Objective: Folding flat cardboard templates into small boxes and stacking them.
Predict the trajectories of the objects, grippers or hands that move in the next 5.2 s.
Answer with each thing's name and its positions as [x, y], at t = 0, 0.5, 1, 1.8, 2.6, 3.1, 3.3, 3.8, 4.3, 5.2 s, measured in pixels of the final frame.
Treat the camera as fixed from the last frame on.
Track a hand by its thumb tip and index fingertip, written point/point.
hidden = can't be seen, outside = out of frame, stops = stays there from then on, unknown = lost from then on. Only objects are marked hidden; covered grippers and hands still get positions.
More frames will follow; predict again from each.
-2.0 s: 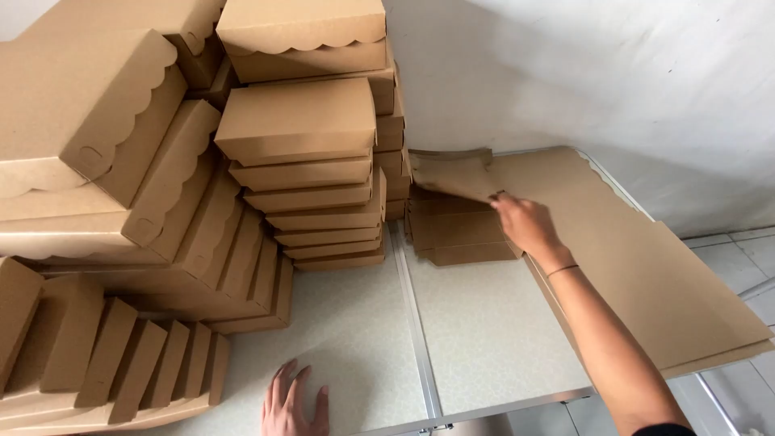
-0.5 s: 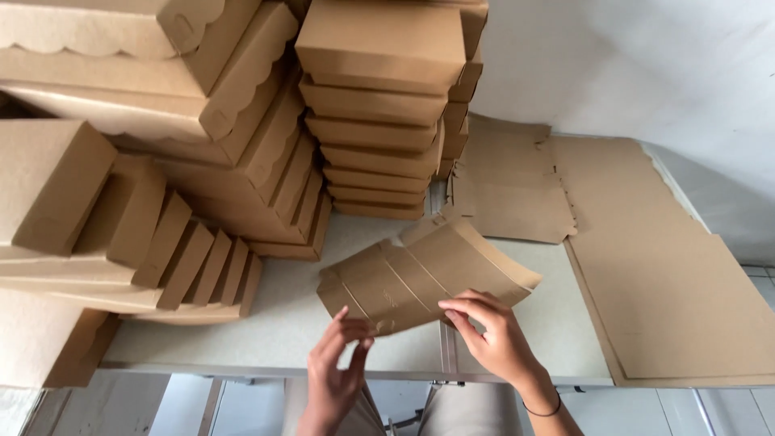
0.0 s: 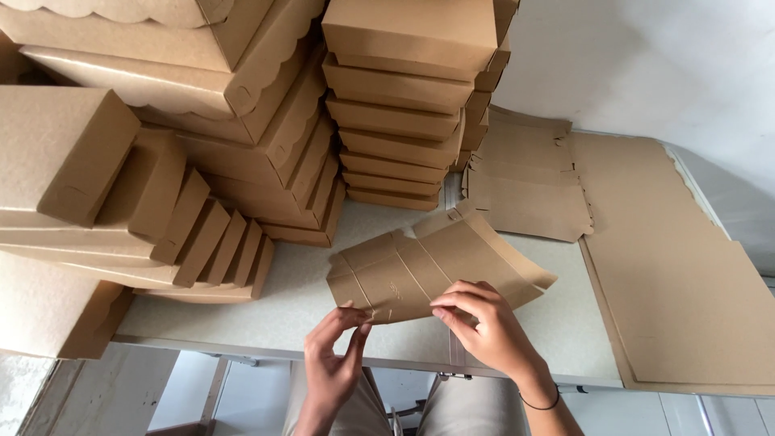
small brown cardboard box template: [436, 269] [444, 260] [442, 256] [431, 265] [431, 270] [434, 268] [437, 267] [447, 268] [507, 303] [403, 284]
left hand: [370, 325]/[375, 322] [394, 345]/[403, 336] [419, 361]/[424, 356] [425, 342]/[427, 342] [423, 342]/[423, 342] [432, 351]/[433, 344] [435, 343]/[434, 339] [461, 343]/[461, 340] [448, 395]/[457, 347] [459, 342]/[462, 329]
right hand: [433, 315]/[432, 312] [432, 306]/[408, 292] [424, 350]/[427, 347] [434, 346]/[428, 351] [430, 351]/[430, 356] [431, 348]/[433, 350] [435, 347]/[438, 339] [434, 357]/[454, 342] [611, 348]/[594, 349] [454, 347]/[460, 322]

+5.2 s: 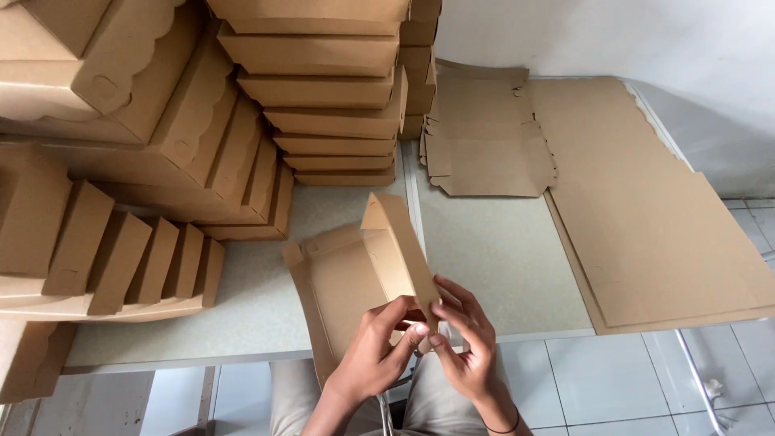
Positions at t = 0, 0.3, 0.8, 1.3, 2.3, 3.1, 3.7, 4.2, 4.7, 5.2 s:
small brown cardboard box template: [361, 276] [349, 275] [340, 274] [343, 281] [343, 278] [339, 280] [336, 285] [331, 278] [358, 252] [360, 261]
left hand: [427, 329]/[429, 315] [418, 319]/[417, 320] [410, 318]/[414, 311] [416, 319]/[420, 297] [411, 294]/[413, 294] [414, 293]/[413, 294] [416, 296]/[421, 293] [390, 311]/[392, 301] [392, 304]/[391, 288] [385, 302]/[383, 290]
right hand: [425, 334]/[427, 307] [449, 339]/[423, 308] [421, 327]/[421, 303] [451, 295]/[444, 279] [425, 301]/[436, 283] [430, 294]/[432, 282] [426, 292]/[434, 287] [416, 304]/[423, 273] [395, 320]/[408, 297] [387, 345]/[390, 323]

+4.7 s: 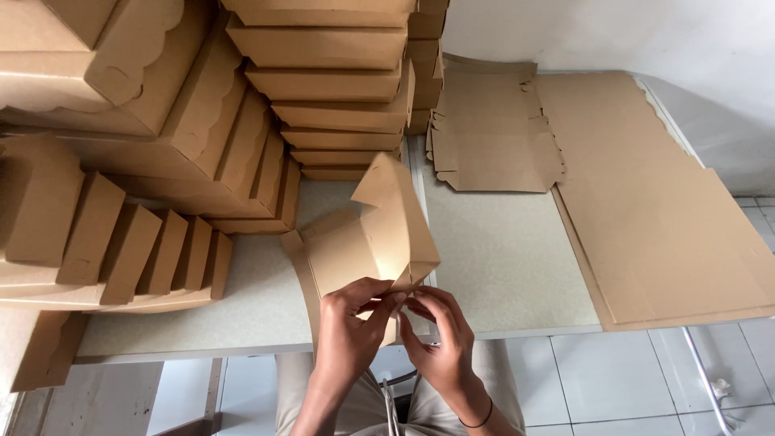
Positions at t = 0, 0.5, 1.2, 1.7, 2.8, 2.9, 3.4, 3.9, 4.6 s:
small brown cardboard box template: [366, 248] [367, 257] [365, 264] [367, 267] [406, 287] [416, 293] [412, 256] [351, 262] [423, 260]
left hand: [399, 299]/[398, 284] [393, 298]/[390, 286] [387, 321]/[395, 314] [395, 322]/[397, 321] [406, 368]/[421, 357] [419, 390]/[426, 372] [351, 308]/[379, 284] [418, 317]/[418, 305] [391, 378]/[417, 372]
right hand: [402, 316]/[415, 293] [394, 341]/[398, 319] [412, 314]/[414, 315] [413, 317]/[419, 311] [505, 280]/[489, 262] [502, 282]/[491, 261] [461, 347]/[494, 264] [458, 338]/[432, 294] [471, 316]/[458, 313]

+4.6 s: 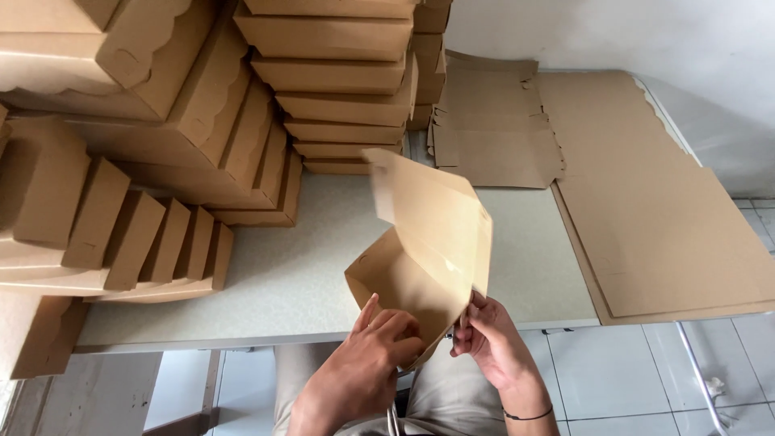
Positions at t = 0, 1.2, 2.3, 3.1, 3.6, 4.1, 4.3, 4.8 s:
small brown cardboard box template: [421, 252] [395, 243] [379, 249] [377, 259] [386, 254] [362, 249] [367, 245] [345, 256]
left hand: [388, 368]/[414, 362] [410, 327]/[417, 323] [414, 310]/[422, 295] [421, 308]/[429, 298] [427, 303]/[427, 299] [400, 298]/[404, 287] [399, 302]/[398, 296] [406, 301]/[412, 299]
right hand: [468, 309]/[455, 305] [468, 292]/[442, 293] [426, 305]/[431, 277] [428, 296]/[432, 284] [442, 266]/[452, 253] [413, 282]/[417, 268] [419, 298]/[425, 288] [418, 304]/[417, 301]

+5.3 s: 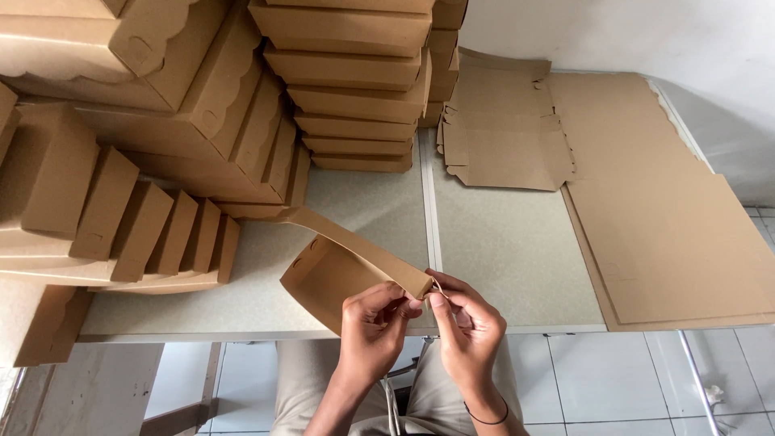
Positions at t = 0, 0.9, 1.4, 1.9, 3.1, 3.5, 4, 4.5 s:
small brown cardboard box template: [349, 269] [350, 269] [342, 289] [355, 275] [427, 257] [418, 236] [435, 256] [435, 263]
left hand: [418, 305]/[422, 302] [412, 311]/[418, 312] [415, 296]/[430, 280] [422, 273]/[427, 275] [350, 280]/[352, 265] [357, 279]/[358, 271] [368, 278]/[367, 270] [363, 280]/[370, 271]
right hand: [431, 298]/[427, 296] [422, 309]/[425, 301] [420, 283]/[419, 255] [433, 281]/[431, 235] [365, 285]/[368, 278] [377, 272]/[379, 266] [375, 276]/[382, 278] [379, 279]/[377, 279]

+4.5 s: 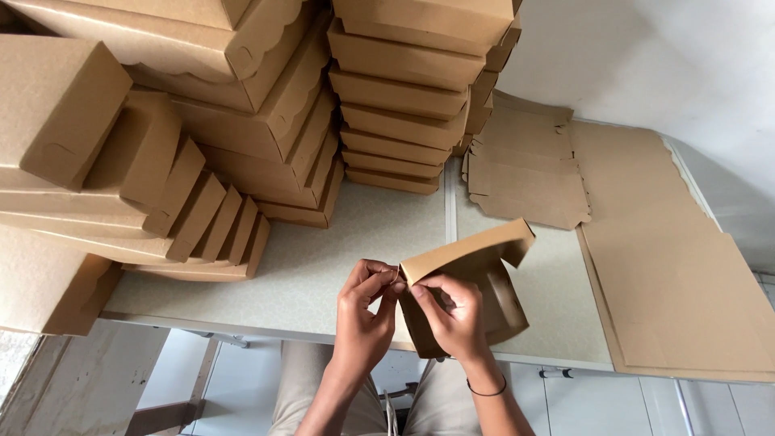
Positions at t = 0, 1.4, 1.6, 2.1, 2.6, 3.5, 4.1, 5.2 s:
small brown cardboard box template: [470, 281] [485, 289] [489, 291] [494, 289] [488, 273] [466, 314] [449, 318] [447, 266]
left hand: [399, 289]/[406, 281] [421, 279]/[407, 244] [421, 280]/[416, 242] [425, 273]/[415, 236] [423, 259]/[418, 238] [394, 313]/[408, 275] [393, 359]/[406, 295] [393, 295]/[398, 282]
right hand: [414, 290]/[411, 290] [431, 277]/[425, 268] [435, 274]/[429, 263] [431, 267]/[431, 263] [432, 259]/[427, 251] [534, 329]/[534, 300] [501, 379]/[507, 321] [405, 292]/[414, 265]

